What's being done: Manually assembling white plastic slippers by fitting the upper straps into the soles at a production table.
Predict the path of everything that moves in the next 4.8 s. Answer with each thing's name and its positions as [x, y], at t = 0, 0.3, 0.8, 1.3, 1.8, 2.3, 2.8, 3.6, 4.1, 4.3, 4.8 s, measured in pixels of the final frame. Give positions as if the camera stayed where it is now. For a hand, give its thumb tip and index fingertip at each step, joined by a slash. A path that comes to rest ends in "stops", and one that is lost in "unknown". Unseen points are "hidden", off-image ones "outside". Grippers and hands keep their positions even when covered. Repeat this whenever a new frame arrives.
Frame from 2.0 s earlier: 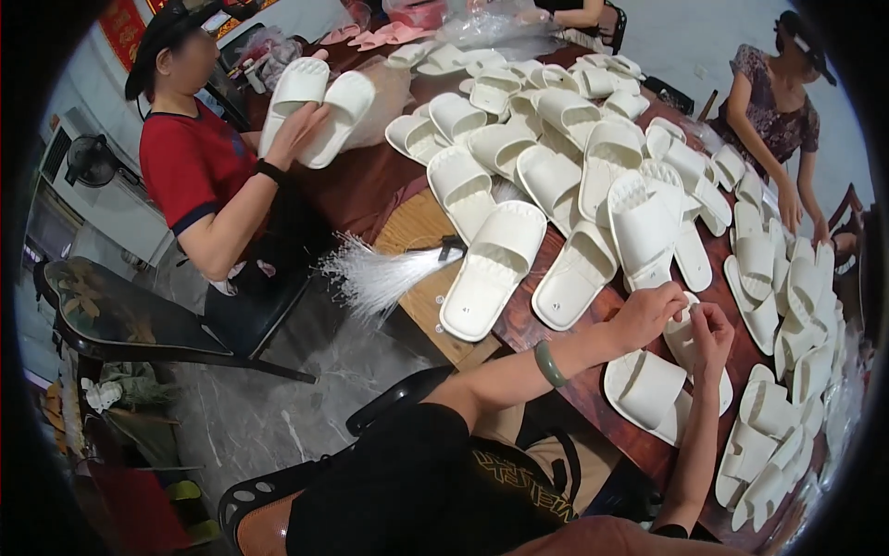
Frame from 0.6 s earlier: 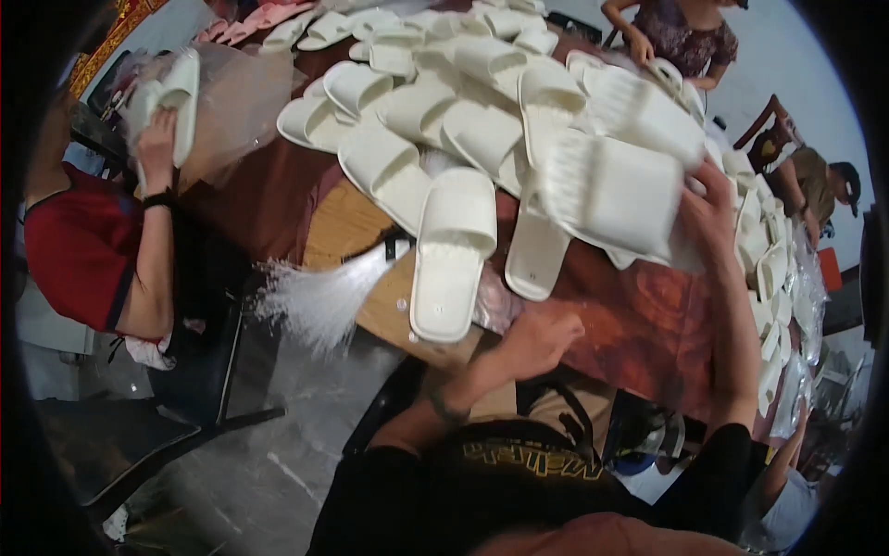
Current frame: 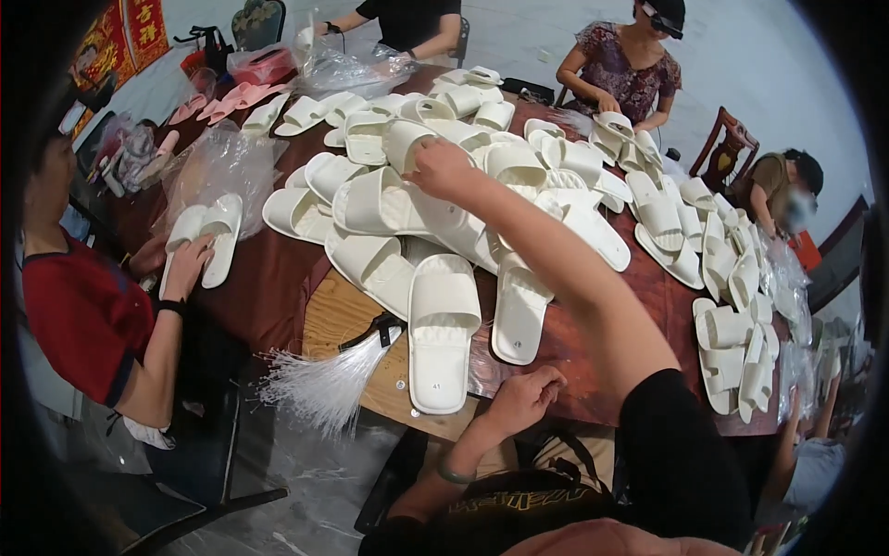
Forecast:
white plastic slipper: [393, 203] [419, 208] stops
white plastic slipper: [420, 150] [447, 155] stops
white plastic slipper: hidden hidden [745, 369] [738, 376] [727, 386] [706, 395] [710, 379] [613, 392] [639, 362] stops
white plastic slipper: hidden hidden hidden hidden hidden hidden hidden [650, 332] [635, 312] stops
thin clear plastic ties: hidden hidden [536, 376] [547, 375] [551, 377] [552, 372] hidden hidden hidden hidden [666, 390]
left hand: [558, 386]/[559, 381] [547, 380]/[553, 376] [538, 369]/[537, 368] [546, 373]/[544, 371] [548, 371]/[549, 369] [550, 370]/[549, 370] [558, 376]/[557, 374] [595, 352]/[587, 351] [646, 359]/[648, 356] [667, 370]/[669, 366] [666, 395]/[670, 387]
right hand: [411, 182]/[425, 164] [545, 315]/[539, 282] [769, 373]/[774, 362] [749, 387]/[762, 348] [759, 373]/[768, 353] [739, 376]/[743, 359] [767, 354]/[764, 340] [668, 361]/[678, 337] [644, 384]/[636, 348] [649, 391]/[631, 372] [670, 398]/[658, 398]

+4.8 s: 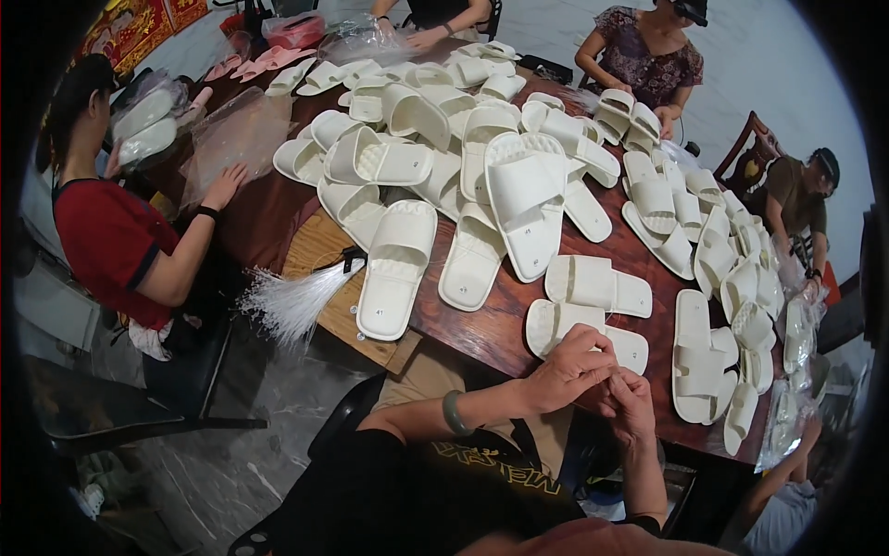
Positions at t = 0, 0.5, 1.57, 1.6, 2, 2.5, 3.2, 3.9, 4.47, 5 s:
thin clear plastic ties: [613, 370] [551, 321] [556, 295] [557, 295] [559, 283] [521, 288] [567, 290] [575, 272] [570, 265] [569, 274]
left hand: [609, 374]/[615, 367] [545, 338]/[554, 318] [544, 324]/[544, 317] [543, 321]/[543, 313] [561, 271]/[562, 279] [514, 288]/[512, 291] [552, 277]/[560, 278] [579, 268]/[576, 276] [570, 260]/[568, 264] [575, 266]/[567, 277]
right hand: [618, 381]/[605, 379] [594, 348]/[594, 347] [591, 346]/[592, 351] [596, 345]/[599, 354] [676, 327]/[662, 316] [662, 321]/[660, 311] [656, 313]/[647, 309] [631, 303]/[626, 300] [634, 292]/[631, 287] [598, 287]/[596, 281]

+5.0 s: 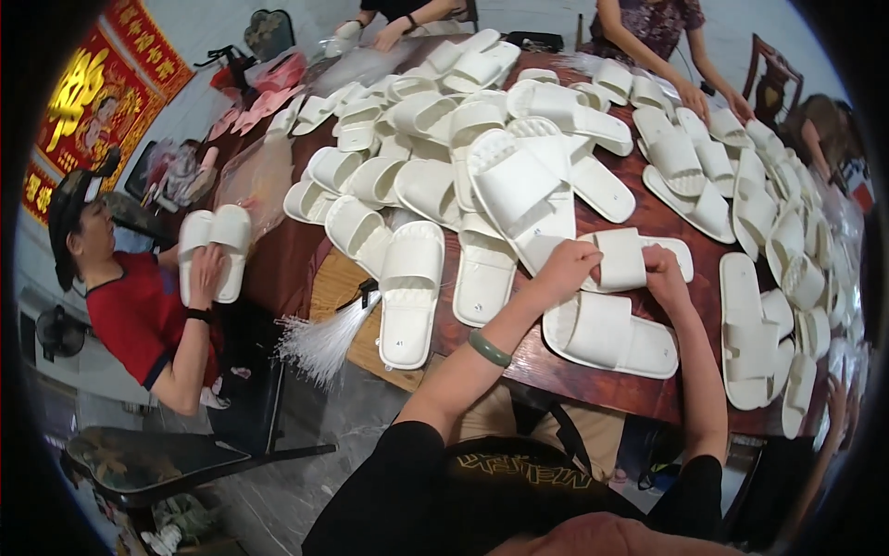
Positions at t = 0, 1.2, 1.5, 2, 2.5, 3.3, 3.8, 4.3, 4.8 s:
white plastic slipper: [610, 335] [610, 335] [610, 335] [610, 335] [610, 335] [610, 335] [662, 342] [394, 157] [362, 179]
white plastic slipper: [629, 261] [639, 269] [639, 269] [639, 269] [639, 269] [636, 263] [687, 279] [396, 107] hidden
thin clear plastic ties: [599, 263] [591, 236] [602, 235] [601, 243] [604, 241] hidden hidden hidden hidden
left hand: [602, 254]/[596, 267] [578, 226]/[586, 233] [586, 231]/[595, 238] [592, 243]/[597, 241] [598, 247]/[605, 242] [309, 371]/[313, 354] [532, 340]/[533, 333] [549, 356]/[554, 343] [534, 349]/[542, 343]
right hand: [633, 271]/[630, 264] [600, 241]/[590, 243] [615, 234]/[610, 236] [606, 238]/[605, 242] [608, 234]/[608, 239] [666, 312]/[669, 281] [696, 315]/[700, 288] [402, 118]/[416, 110] [401, 206]/[379, 181]

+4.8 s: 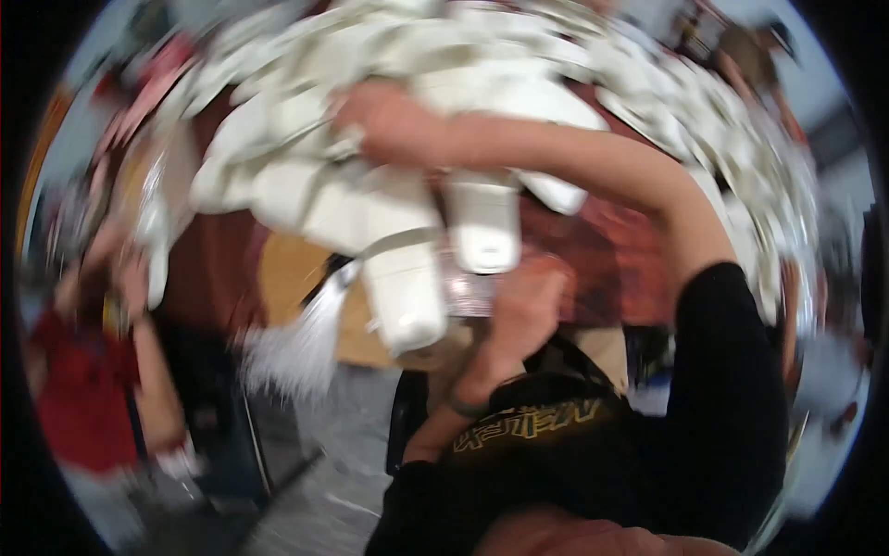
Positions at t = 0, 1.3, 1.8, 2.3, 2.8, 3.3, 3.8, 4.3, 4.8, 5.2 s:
white plastic slipper: [313, 125] hidden hidden [290, 110] [290, 110] [290, 110] [290, 110] [290, 110] hidden hidden
white plastic slipper: hidden hidden hidden hidden [661, 256] [642, 257] [636, 237] [633, 260] [658, 260] [633, 259]
white plastic slipper: hidden hidden hidden hidden [653, 190] [697, 242] [629, 176] [612, 189] [617, 195] [617, 195]
left hand: [558, 287]/[566, 279] [529, 278]/[526, 277] [537, 286]/[540, 276] [541, 247]/[545, 238] [552, 255]/[559, 241] [585, 281]/[585, 271] [593, 269]/[595, 267] [618, 256]/[611, 254] [665, 312]/[665, 306] [588, 270]/[587, 255]
right hand: [368, 152]/[336, 125] [773, 199]/[791, 196] [750, 266]/[753, 253] [778, 189]/[774, 170] [642, 244]/[623, 203] [702, 204]/[720, 95] [691, 245]/[671, 194] [654, 238]/[655, 197] [658, 319]/[638, 318] [684, 274]/[681, 266]

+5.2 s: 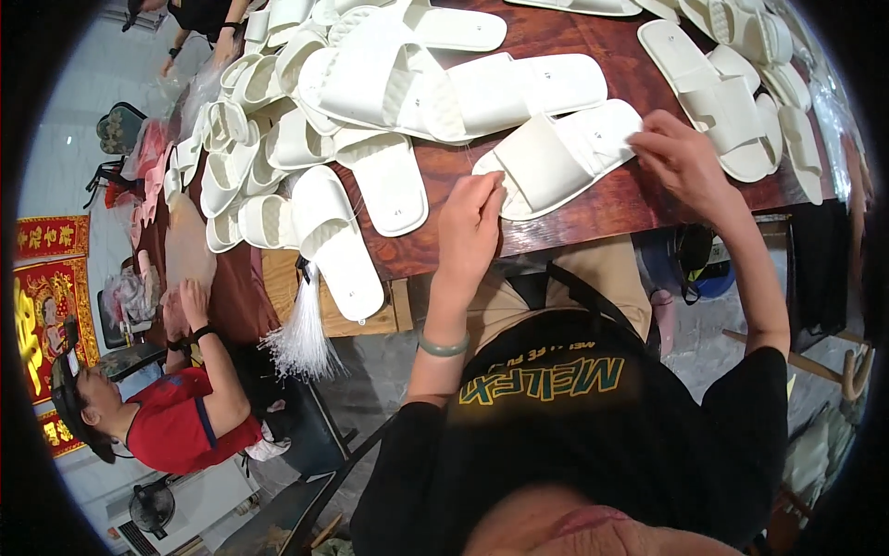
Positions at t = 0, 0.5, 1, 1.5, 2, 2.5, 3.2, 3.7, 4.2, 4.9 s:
thin clear plastic ties: [501, 181] [479, 181] [455, 181] [452, 139] [463, 144] [457, 142] [462, 143] [469, 144] [471, 148] [452, 115]
left hand: [502, 191]/[498, 175] [515, 191]/[511, 193] [420, 172]/[430, 163] [418, 100]/[430, 98] [426, 82]/[436, 92] [412, 84]/[430, 94] [448, 94]/[457, 96] [463, 100]/[474, 115] [466, 114]/[470, 133] [439, 92]/[449, 107]
right hand: [646, 152]/[638, 143] [568, 169]/[567, 162] [659, 136]/[640, 133] [612, 75]/[603, 78] [631, 142]/[622, 127] [565, 160]/[562, 151] [550, 78]/[544, 74] [515, 92]/[514, 88] [512, 104]/[507, 98] [463, 89]/[447, 78]

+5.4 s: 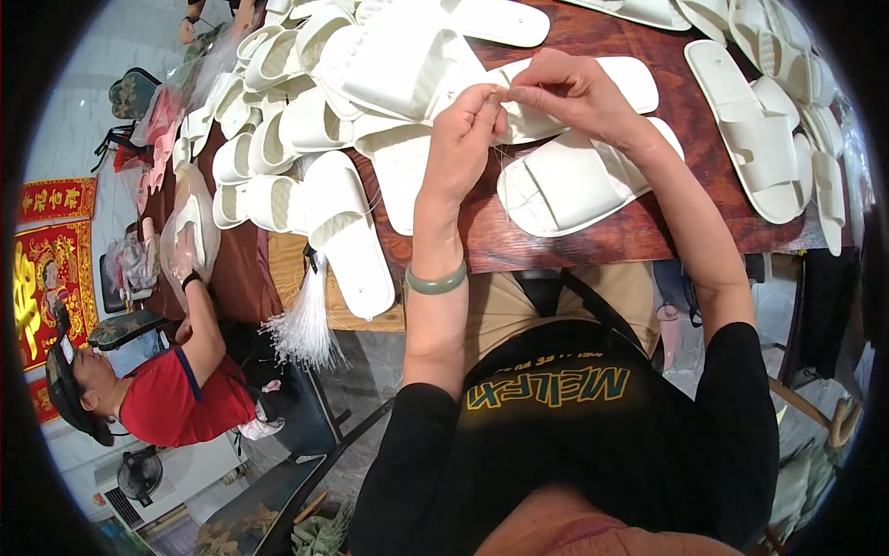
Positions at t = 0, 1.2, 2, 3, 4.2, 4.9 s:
left hand: [496, 99]/[511, 106] [504, 109]/[514, 117] [502, 110]/[512, 114] [513, 110]/[518, 110] [498, 108]/[508, 112] [493, 117]/[503, 114]
right hand: [522, 97]/[513, 90] [527, 101]/[531, 100] [527, 95]/[531, 98] [535, 107]/[541, 104] [524, 97]/[531, 99] [513, 118]/[524, 116]

